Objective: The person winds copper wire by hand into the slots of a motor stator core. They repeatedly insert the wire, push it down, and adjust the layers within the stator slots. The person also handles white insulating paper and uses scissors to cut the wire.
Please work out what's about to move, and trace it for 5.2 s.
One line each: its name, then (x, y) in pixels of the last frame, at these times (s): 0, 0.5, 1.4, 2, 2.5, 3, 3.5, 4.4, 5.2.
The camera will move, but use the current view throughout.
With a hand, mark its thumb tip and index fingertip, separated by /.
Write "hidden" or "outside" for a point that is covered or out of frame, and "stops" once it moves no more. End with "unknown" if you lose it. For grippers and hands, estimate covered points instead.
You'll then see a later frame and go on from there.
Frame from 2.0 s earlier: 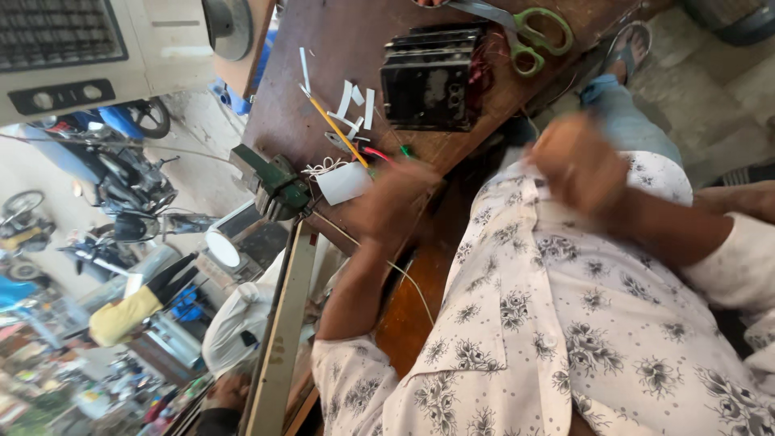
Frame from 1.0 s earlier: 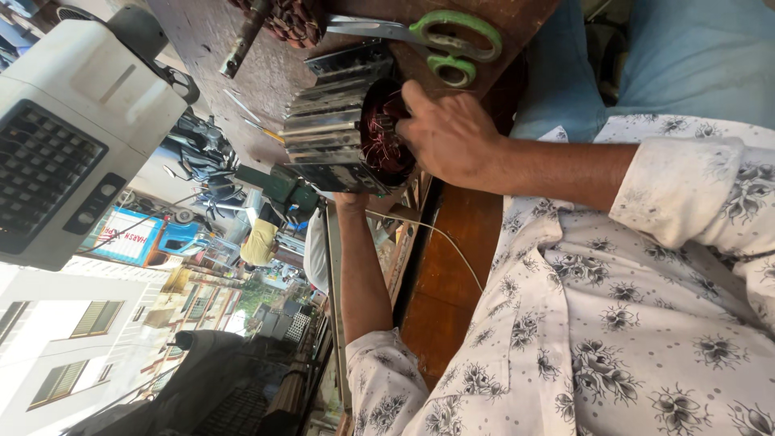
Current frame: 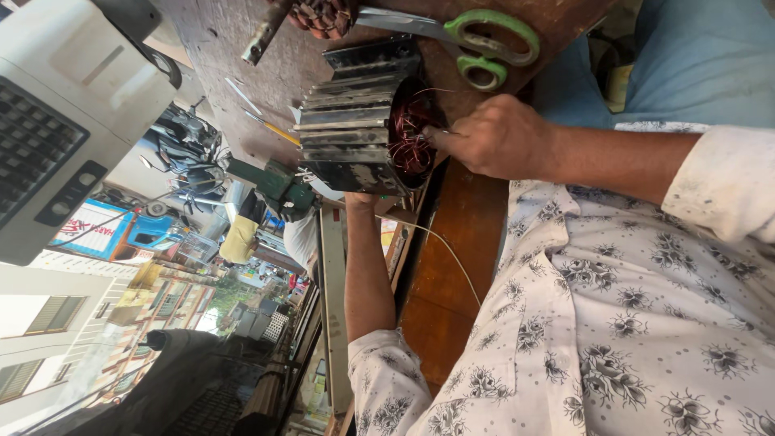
black finned motor stator with copper windings: (363, 127) (363, 126) (360, 130) (363, 124) (363, 123) (362, 123) (362, 121) (449, 53) (559, 37)
small white insulating paper strip: (436, 132) (417, 132) (425, 140) (419, 136) hidden hidden hidden hidden hidden
left hand: (361, 198)/(361, 145) (365, 179)/(364, 144) (359, 176)/(366, 150) (358, 168)/(369, 146) (360, 182)/(364, 146) (359, 188)/(358, 143) (366, 179)/(340, 143) (457, 140)/(391, 96) (484, 189)/(414, 135)
right hand: (452, 142)/(433, 132) (431, 147)/(436, 140) (441, 163)/(426, 149) (445, 138)/(440, 129) (445, 144)/(432, 134) (463, 143)/(418, 136) (453, 141)/(405, 134) (589, 67)/(578, 59) (769, 36)/(736, 19)

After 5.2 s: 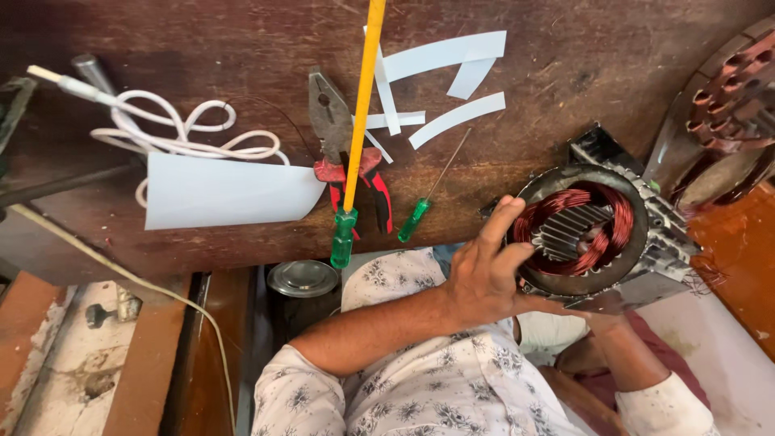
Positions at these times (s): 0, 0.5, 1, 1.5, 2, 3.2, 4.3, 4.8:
black finned motor stator with copper windings: (593, 230) (568, 179) (553, 145) (520, 112) (535, 149) (465, 71) (491, 102) (517, 96)
left hand: (567, 309)/(529, 236) (550, 275)/(524, 205) (547, 210)/(512, 125) (562, 256)/(507, 171) (455, 190)/(460, 162) (430, 168)/(443, 161) (460, 194)/(429, 147) (519, 142)/(520, 144)
right hand: (547, 252)/(543, 239) (545, 219)/(543, 203) (599, 194)/(578, 163) (565, 65)/(562, 42) (614, 168)/(616, 139) (472, 186)/(470, 181) (531, 190)/(583, 171) (627, 45)/(635, 14)

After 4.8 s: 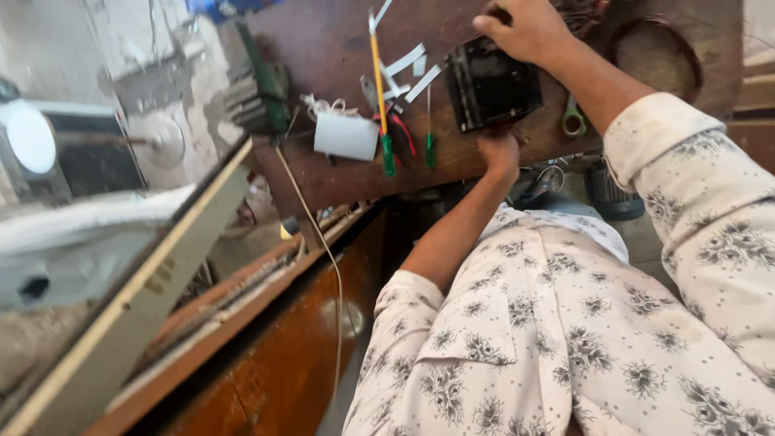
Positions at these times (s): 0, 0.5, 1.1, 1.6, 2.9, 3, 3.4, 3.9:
black finned motor stator with copper windings: (494, 85) (493, 75) (480, 89) (471, 91) (497, 89) (503, 90) (508, 90) (497, 91)
left hand: (504, 104)/(512, 110) (506, 114)/(510, 113) (467, 40)/(455, 58) (510, 172)/(503, 143) (508, 130)/(512, 96) (515, 128)/(515, 95) (525, 113)/(510, 91) (515, 109)/(457, 111)
right hand: (477, 16)/(488, 11) (455, 17)/(471, 21) (556, 71)/(518, 72) (534, 135)/(512, 121) (539, 98)/(521, 93) (540, 97)/(525, 91) (541, 94)/(536, 91) (526, 98)/(522, 93)

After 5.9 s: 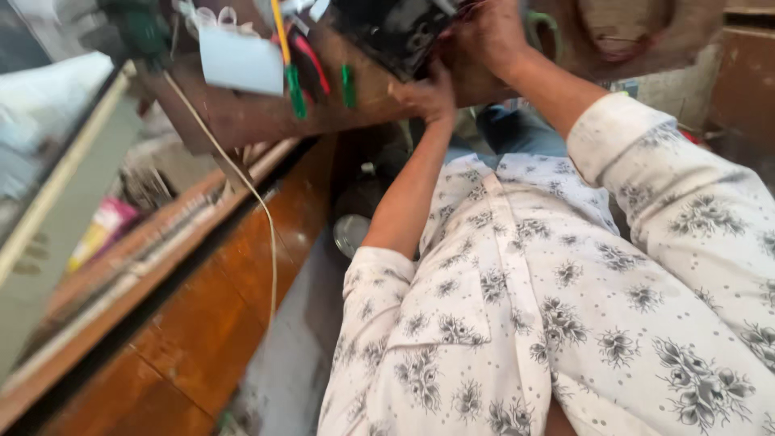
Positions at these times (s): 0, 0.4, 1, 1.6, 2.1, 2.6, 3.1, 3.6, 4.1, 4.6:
loop of copper wire: (624, 24) (624, 24) (640, 24) (522, 210) (419, 219) (441, 221) (463, 204) (436, 189) (452, 196) (493, 210)
left hand: (434, 42)/(379, 58) (466, 119)/(453, 101) (561, 138)/(558, 120) (480, 168)/(490, 164) (395, 178)/(397, 188) (427, 161)/(429, 165) (437, 134)/(441, 156) (405, 126)/(404, 151) (414, 128)/(413, 155) (469, 136)/(460, 160)
right hand: (448, 30)/(454, 0) (571, 14)/(595, 14) outside (585, 148)/(612, 129) (661, 64)/(701, 43) (484, 182)/(473, 203) (474, 216)/(483, 210) (472, 163)/(490, 107) (531, 238)/(531, 232) (541, 244)/(543, 238)

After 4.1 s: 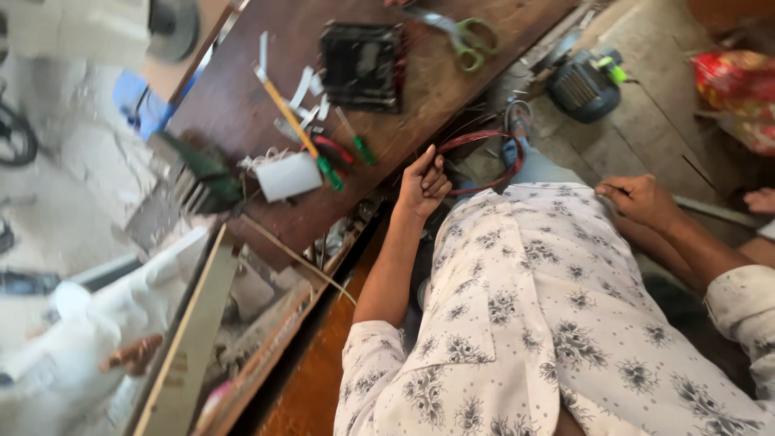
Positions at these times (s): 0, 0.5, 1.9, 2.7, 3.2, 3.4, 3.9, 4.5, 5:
loop of copper wire: (480, 162) (519, 155) (419, 168) (433, 192) (435, 197) (442, 191) (438, 193) (426, 183) (431, 179)
left hand: (427, 146)/(437, 165) (473, 127)/(477, 147) (373, 180)/(387, 197) (448, 226)/(419, 228) (441, 239)/(408, 236) (444, 235)/(416, 241) (440, 213)/(420, 219) (425, 213)/(409, 223) (427, 210)/(409, 218)
right hand: (599, 190)/(596, 187) (614, 190)/(614, 186) (451, 176)/(420, 151) (487, 191)/(479, 166) (491, 189)/(480, 163) (492, 176)/(484, 148) (466, 200)/(407, 180) (440, 166)/(416, 166) (461, 179)/(412, 158)

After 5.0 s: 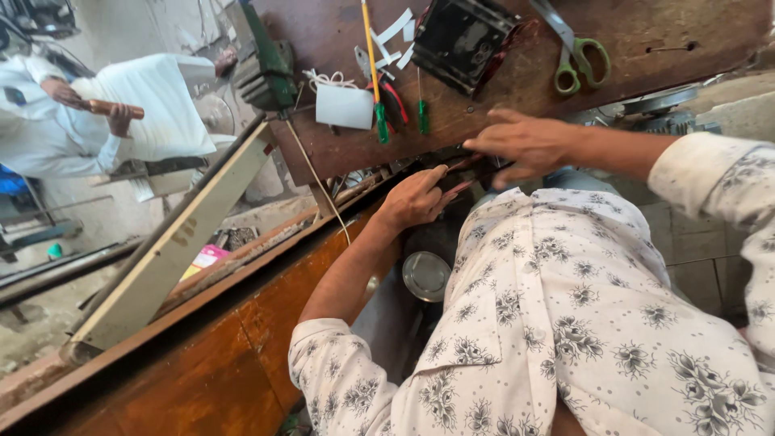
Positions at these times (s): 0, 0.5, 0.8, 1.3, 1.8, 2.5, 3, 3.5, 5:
black finned motor stator with copper windings: (464, 42) (464, 42) (451, 41) (448, 41) (434, 20) (429, 44) (436, 47) (422, 51) (411, 53)
loop of copper wire: (472, 172) (486, 123) (497, 103) (515, 91) (479, 80) (470, 54) (473, 54) (462, 61) (455, 59)
left hand: (454, 196)/(436, 195) (421, 123)/(374, 85) (418, 28)/(418, 13) outside outside (384, 19)/(390, 28) (379, 18)/(387, 22) (362, 33)/(368, 30) (346, 34)/(353, 35)
right hand: (499, 183)/(466, 143) (510, 124)/(494, 106) (517, 109)/(519, 80) (523, 107)/(542, 86) (487, 100)/(496, 75) (471, 88)/(465, 78) (474, 87)/(470, 61) (459, 93)/(460, 69) (456, 95)/(452, 74)

